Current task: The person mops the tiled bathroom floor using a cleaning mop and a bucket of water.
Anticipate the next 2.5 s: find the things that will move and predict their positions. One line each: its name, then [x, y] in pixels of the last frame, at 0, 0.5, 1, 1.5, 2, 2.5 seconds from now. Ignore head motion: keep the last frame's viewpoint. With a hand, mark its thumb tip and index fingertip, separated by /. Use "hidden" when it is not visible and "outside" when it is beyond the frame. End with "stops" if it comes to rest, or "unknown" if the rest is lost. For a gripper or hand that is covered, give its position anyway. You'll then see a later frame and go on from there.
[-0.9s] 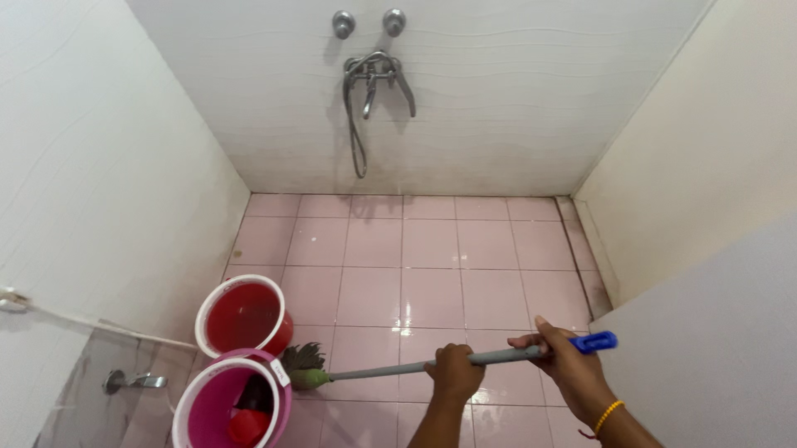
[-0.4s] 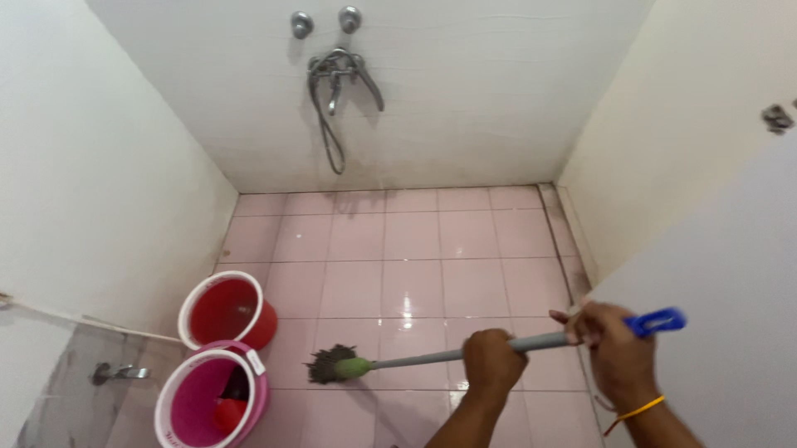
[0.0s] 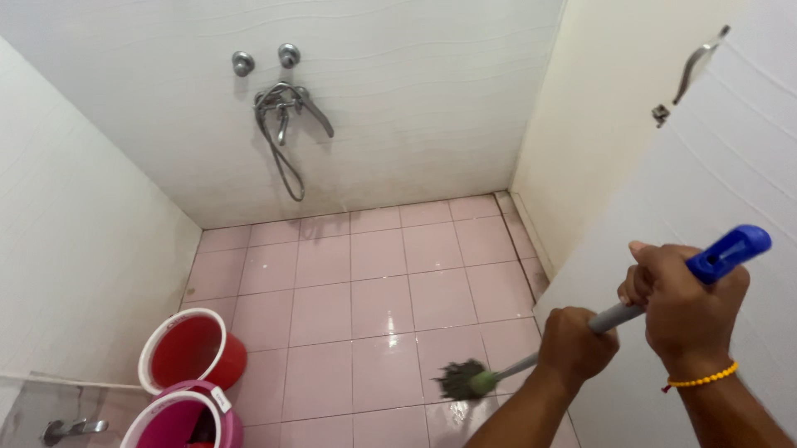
mop with grey pole, blue grip and green head: [530, 361] [597, 372] [620, 374] [548, 395] [482, 412] [426, 414]
left hand: [604, 319]/[592, 341] [669, 340]/[662, 358] [704, 370]/[697, 382] [641, 391]/[633, 398] [572, 415]/[565, 415] [517, 410]/[510, 404]
right hand: [645, 248]/[657, 293] [708, 284]/[710, 323] [779, 301]/[789, 354] [704, 318]/[687, 339] [665, 311]/[674, 361] [583, 314]/[593, 367]

